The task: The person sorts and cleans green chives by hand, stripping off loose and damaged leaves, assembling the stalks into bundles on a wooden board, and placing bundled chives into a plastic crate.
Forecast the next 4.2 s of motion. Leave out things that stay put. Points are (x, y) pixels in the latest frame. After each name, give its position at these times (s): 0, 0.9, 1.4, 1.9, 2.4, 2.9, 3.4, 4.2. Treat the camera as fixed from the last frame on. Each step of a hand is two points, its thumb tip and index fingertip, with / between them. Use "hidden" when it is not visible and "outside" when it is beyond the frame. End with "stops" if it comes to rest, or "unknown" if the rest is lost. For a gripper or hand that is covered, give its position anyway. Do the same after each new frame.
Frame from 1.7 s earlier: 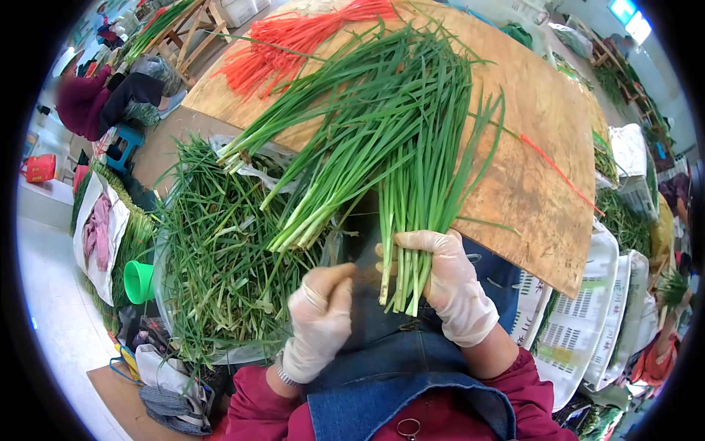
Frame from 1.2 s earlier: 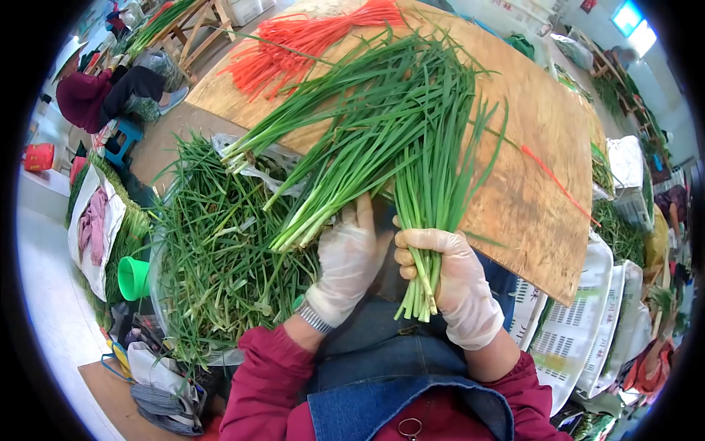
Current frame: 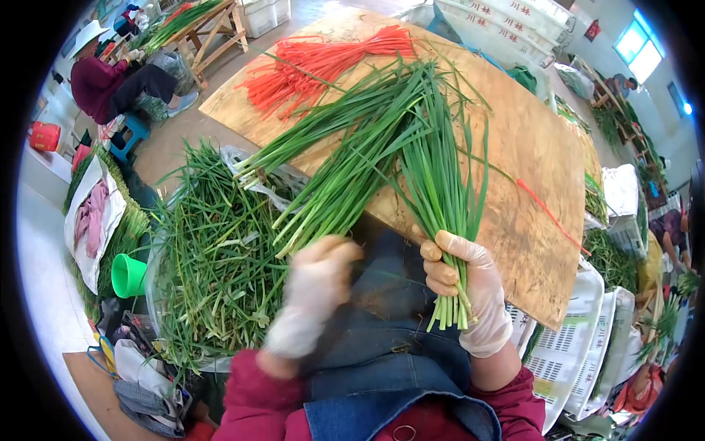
bunch of green chives: (443, 198) (644, 133) (475, 175) (471, 178) (472, 187) stops
bunch of green chives: hidden hidden hidden (377, 176) (393, 193) (408, 200) (415, 202) (412, 207)
left hand: (343, 249)/(346, 255) (331, 165)/(335, 139) (293, 243)/(290, 235) (340, 266)/(333, 259) (370, 285)/(370, 288) (355, 272)/(358, 276) (199, 300)/(196, 291) (238, 284)/(238, 267)
right hand: (445, 234)/(430, 234) (671, 195)/(641, 153) (465, 217)/(464, 221) (447, 235)/(444, 231) (379, 274)/(367, 274) (392, 271)/(377, 268) (382, 283)/(372, 275) (384, 294)/(373, 286)

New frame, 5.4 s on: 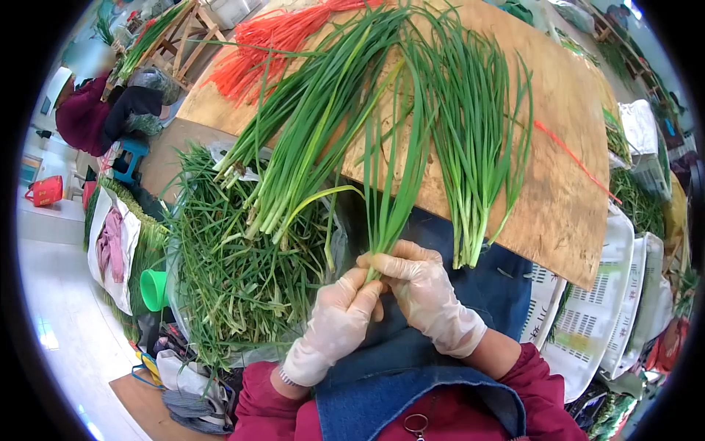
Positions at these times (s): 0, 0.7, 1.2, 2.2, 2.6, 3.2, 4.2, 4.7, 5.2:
bunch of green chives: (394, 171) (399, 168) (397, 149) (388, 143) (378, 146) (392, 151) (410, 150) (396, 151) (409, 149)
left hand: (376, 288)/(381, 289) (337, 236)/(323, 227) (287, 209)/(282, 203) (206, 316)/(201, 316) (301, 253)/(293, 249) (350, 291)/(350, 267) (294, 253)/(270, 234) (357, 250)/(360, 249) (333, 271)/(334, 273)
right hand: (377, 258)/(368, 262) (393, 240)/(378, 237) (367, 215)/(357, 215) (352, 215)/(349, 211) (323, 219)/(325, 217) (362, 236)/(366, 243) (394, 224)/(378, 224) (359, 226)/(362, 235) (381, 218)/(377, 228)

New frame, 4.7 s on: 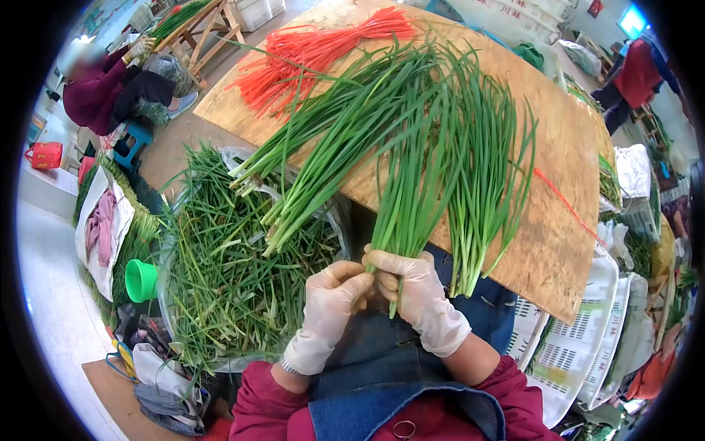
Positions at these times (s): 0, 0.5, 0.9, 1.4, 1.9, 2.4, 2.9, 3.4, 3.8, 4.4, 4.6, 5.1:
bunch of green chives: (414, 187) (427, 187) (432, 192) (411, 194) (417, 195) (419, 190) (417, 192) (418, 191) (436, 190) (421, 196) (415, 192) (410, 201)
left hand: (367, 273)/(370, 272) (346, 290)/(347, 292) (251, 309)/(249, 313) (337, 277)/(330, 271) (291, 279)/(303, 278) (290, 293)/(282, 282) (336, 265)/(340, 262) (371, 285)/(367, 284) (246, 301)/(257, 307) (372, 283)/(374, 280) (383, 292)/(382, 288) (374, 292)/(375, 296)
right hand: (374, 251)/(375, 259) (395, 247)/(389, 255) (412, 239)/(397, 245) (367, 247)/(373, 250) (394, 257)/(386, 255) (397, 256)/(384, 246) (381, 261)/(377, 251) (383, 265)/(381, 262) (420, 253)/(404, 249) (402, 249)/(386, 243) (392, 252)/(377, 246) (383, 260)/(374, 259)

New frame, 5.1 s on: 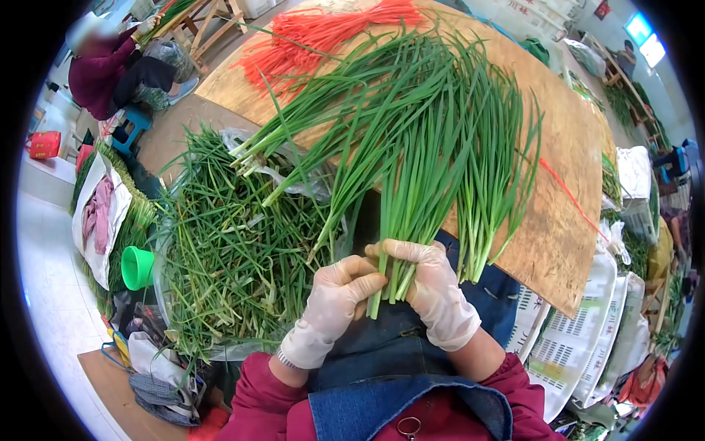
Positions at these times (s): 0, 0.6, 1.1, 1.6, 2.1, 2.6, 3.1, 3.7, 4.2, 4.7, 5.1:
bunch of green chives: (420, 182) (428, 178) (422, 179) (436, 178) (427, 173) (427, 184) (439, 178) (459, 165) (424, 148) (407, 147) (402, 156)
left hand: (381, 275)/(381, 280) (333, 252)/(337, 253) (366, 267)/(372, 272) (331, 275)/(324, 273) (336, 248)/(331, 237) (367, 261)/(376, 259) (274, 276)/(283, 276) (355, 222)/(340, 201) (259, 226)/(235, 204) (348, 239)/(367, 250) (342, 258)/(354, 271)
right hand: (390, 242)/(380, 242) (396, 237)/(389, 228) (378, 245)/(381, 229) (407, 237)/(399, 226) (394, 239)/(389, 227) (393, 247)/(391, 250) (406, 243)/(403, 230) (444, 227)/(420, 216) (404, 219)/(389, 210) (378, 215)/(365, 215) (370, 225)/(365, 223)

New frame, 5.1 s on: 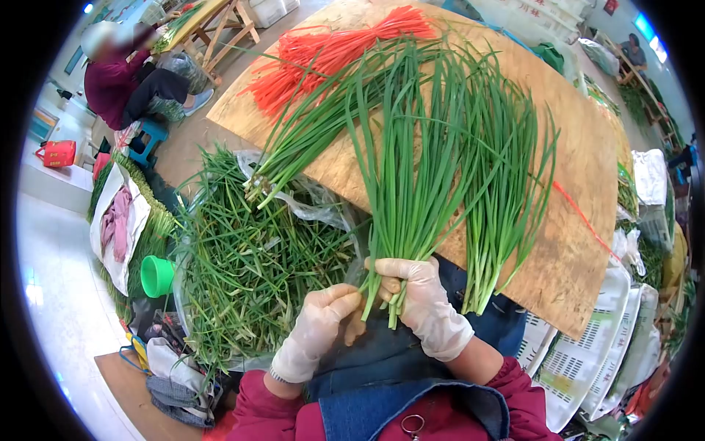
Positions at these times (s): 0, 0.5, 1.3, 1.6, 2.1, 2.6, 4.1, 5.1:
bunch of green chives: (410, 193) (414, 195) (428, 192) (419, 193) (440, 188) (425, 192) (457, 195) (429, 194)
left hand: (351, 293)/(363, 303) (367, 301)/(373, 301) (310, 222)/(318, 225) (372, 284)/(376, 282) (279, 192)/(268, 196) (341, 234)/(345, 237) (282, 195)/(273, 183) (362, 284)/(364, 289)
right hand: (378, 263)/(373, 260) (385, 266)/(379, 260) (404, 257)/(394, 240) (390, 256)/(391, 247) (410, 256)/(403, 244) (383, 252)/(384, 243) (432, 269)/(419, 250) (388, 255)/(387, 260)

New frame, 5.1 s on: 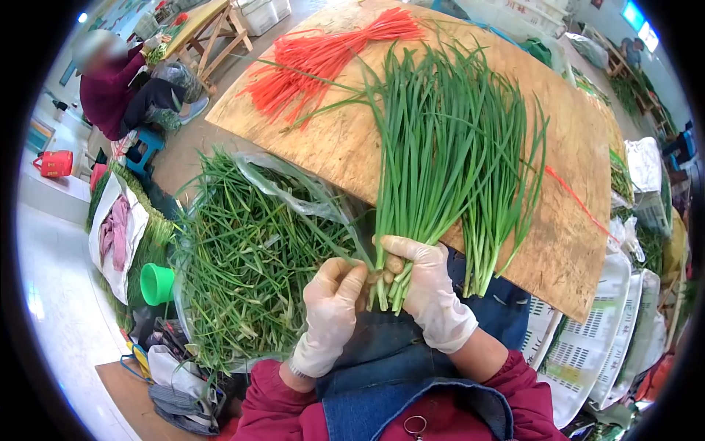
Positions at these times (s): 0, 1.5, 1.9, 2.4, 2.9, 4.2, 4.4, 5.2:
bunch of green chives: (424, 176) (429, 179) (425, 183) (426, 184) (428, 180) (453, 176) (509, 148) (551, 174)
left hand: (363, 267)/(365, 273) (383, 292)/(381, 271) (390, 262)/(391, 262) (378, 250)/(385, 258) (351, 267)/(360, 271) (395, 259)/(395, 229) (343, 121)/(340, 99) (446, 282)/(436, 271)
right hand: (387, 237)/(386, 243) (401, 241)/(390, 242) (403, 247)/(384, 242) (405, 246)/(382, 238) (411, 246)/(393, 246) (426, 251)/(420, 242) (510, 236)/(489, 222) (537, 223)/(530, 225)

